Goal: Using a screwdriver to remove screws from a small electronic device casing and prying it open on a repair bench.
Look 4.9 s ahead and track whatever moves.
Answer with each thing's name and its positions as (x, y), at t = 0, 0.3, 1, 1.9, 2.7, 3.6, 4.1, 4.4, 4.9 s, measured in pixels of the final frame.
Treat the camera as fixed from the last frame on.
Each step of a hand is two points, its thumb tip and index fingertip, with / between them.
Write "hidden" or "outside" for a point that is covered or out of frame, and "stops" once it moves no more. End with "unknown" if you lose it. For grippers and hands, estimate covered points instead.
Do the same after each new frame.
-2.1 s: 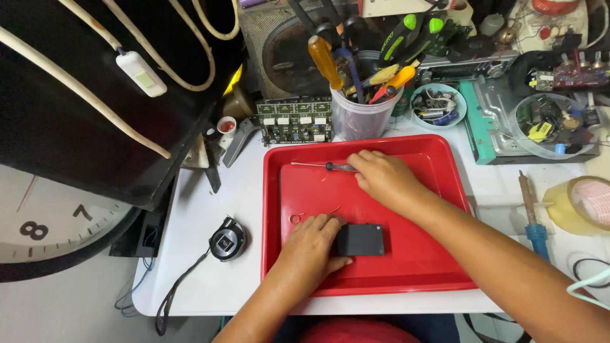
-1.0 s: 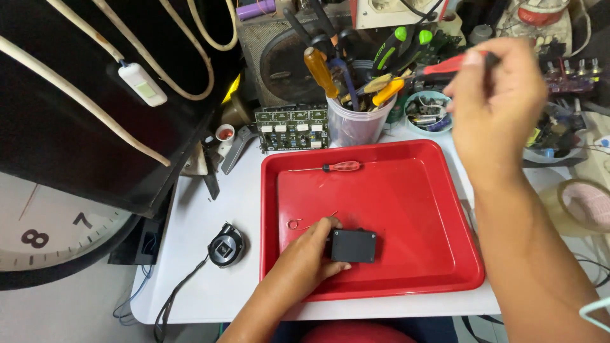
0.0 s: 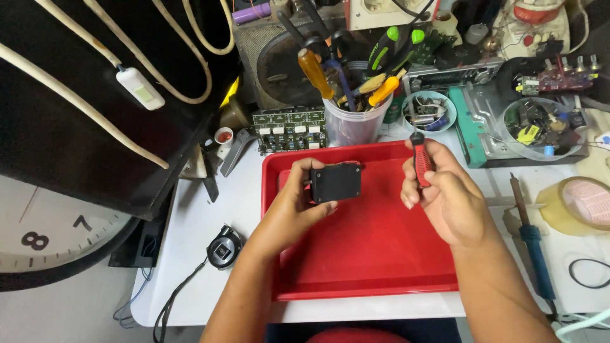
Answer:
small black device casing: (335, 182) (329, 183) (324, 188) (315, 195) (316, 200) (321, 203) (321, 199) stops
long red and black screwdriver: (417, 143) (399, 170) (388, 210) (374, 225) (375, 229) (373, 225) (376, 229) (379, 232) (381, 232)
tiny silver screw: (319, 174) (306, 176) (306, 175) (314, 171) (317, 177) (326, 186) (329, 189) (330, 193) (332, 195)
left hand: (331, 207)/(320, 170) (323, 209)/(312, 171) (320, 207)/(312, 172) (305, 166)/(335, 173) (308, 172)/(337, 177) (314, 178)/(339, 182) (316, 181)/(339, 174) (318, 187)/(335, 177) (322, 187)/(336, 184)
right hand: (424, 175)/(410, 145) (407, 184)/(395, 172) (390, 221)/(382, 217) (379, 236)/(372, 229) (379, 240)/(373, 235) (376, 235)/(372, 232) (381, 237)/(370, 237) (382, 239)/(377, 248) (385, 235)/(370, 246)

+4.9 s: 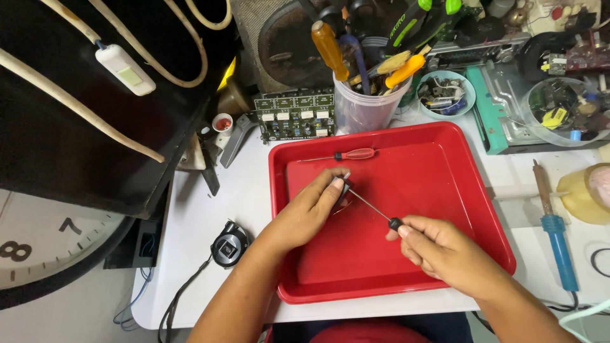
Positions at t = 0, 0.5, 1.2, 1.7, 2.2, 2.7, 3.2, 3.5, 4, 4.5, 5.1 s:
small black device casing: (340, 191) (337, 199) (341, 200) (339, 203) (336, 203) (333, 201) (335, 199) (335, 198) (335, 207) (328, 199) (329, 203)
long red and black screwdriver: (396, 225) (391, 227) (393, 225) (393, 223) (395, 219) (391, 214) (392, 213) (394, 210) (401, 211) (391, 209) (395, 209)
left hand: (339, 182)/(351, 176) (337, 181)/(344, 170) (343, 183)/(347, 174) (341, 182)/(347, 173) (335, 181)/(343, 172) (336, 178)/(336, 203) (334, 179)/(335, 172) (334, 178)/(340, 172) (337, 184)/(341, 169) (332, 178)/(338, 164) (335, 183)/(346, 174)
right hand: (404, 230)/(387, 242) (399, 231)/(384, 244) (394, 230)/(403, 252) (393, 233)/(411, 237) (405, 228)/(415, 234) (396, 221)/(404, 217) (400, 224)/(409, 225) (401, 221)/(406, 214) (411, 222)/(409, 218) (407, 216)/(396, 218) (405, 222)/(408, 214)

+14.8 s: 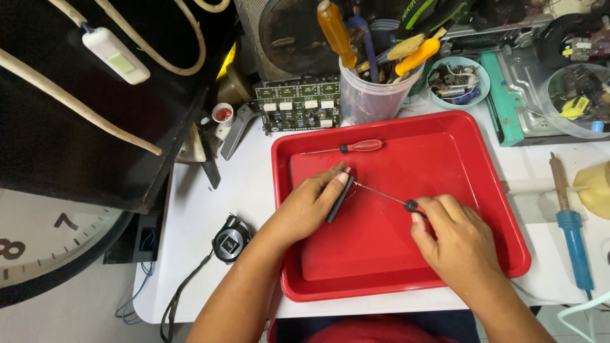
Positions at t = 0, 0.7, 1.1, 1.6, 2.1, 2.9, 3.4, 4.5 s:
small black device casing: (339, 199) (339, 200) (339, 201) (339, 200) (341, 201) (345, 205) (348, 207) (331, 187)
long red and black screwdriver: (411, 206) (411, 206) (411, 207) (412, 206) (412, 210) (401, 199) (386, 193) (403, 181)
tiny silver screw: (356, 183) (357, 184) (357, 184) (357, 184) (358, 185) (364, 192) (367, 192) (382, 201)
left hand: (344, 178)/(346, 166) (344, 178)/(346, 166) (345, 179)/(348, 167) (345, 178)/(348, 166) (347, 179)/(349, 168) (354, 184)/(354, 168) (358, 189)/(357, 168) (332, 164)/(350, 163)
right hand: (419, 218)/(417, 205) (418, 218)/(418, 204) (412, 220)/(420, 203) (416, 222)/(419, 199) (412, 221)/(416, 196) (386, 208)/(383, 204) (374, 199)/(367, 206) (395, 199)/(396, 180)

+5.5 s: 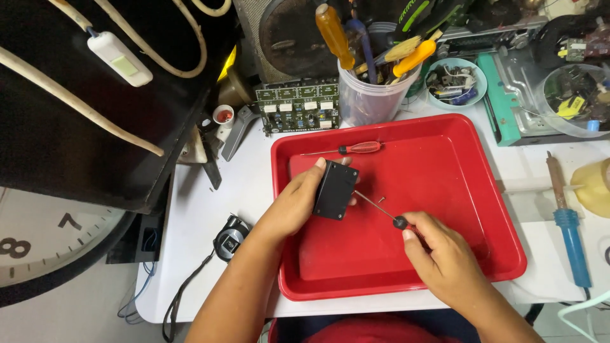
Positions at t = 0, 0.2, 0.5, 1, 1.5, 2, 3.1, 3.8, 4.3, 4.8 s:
long red and black screwdriver: (400, 222) (399, 222) (402, 220) (403, 218) (390, 228) (377, 243) (377, 247) (376, 243) stops
left hand: (323, 159)/(354, 167) (323, 160)/(352, 165) (328, 163)/(352, 164) (327, 161)/(352, 164) (321, 159)/(352, 170) (320, 158)/(354, 169) (334, 171)/(348, 158) stops
right hand: (408, 235)/(403, 226) (408, 235)/(403, 227) (410, 236)/(405, 222) (408, 235)/(405, 220) (400, 242)/(391, 228) (386, 256)/(378, 241) (387, 258)/(378, 246) (379, 249)/(392, 268) (376, 250)/(400, 266) (376, 253)/(399, 263)

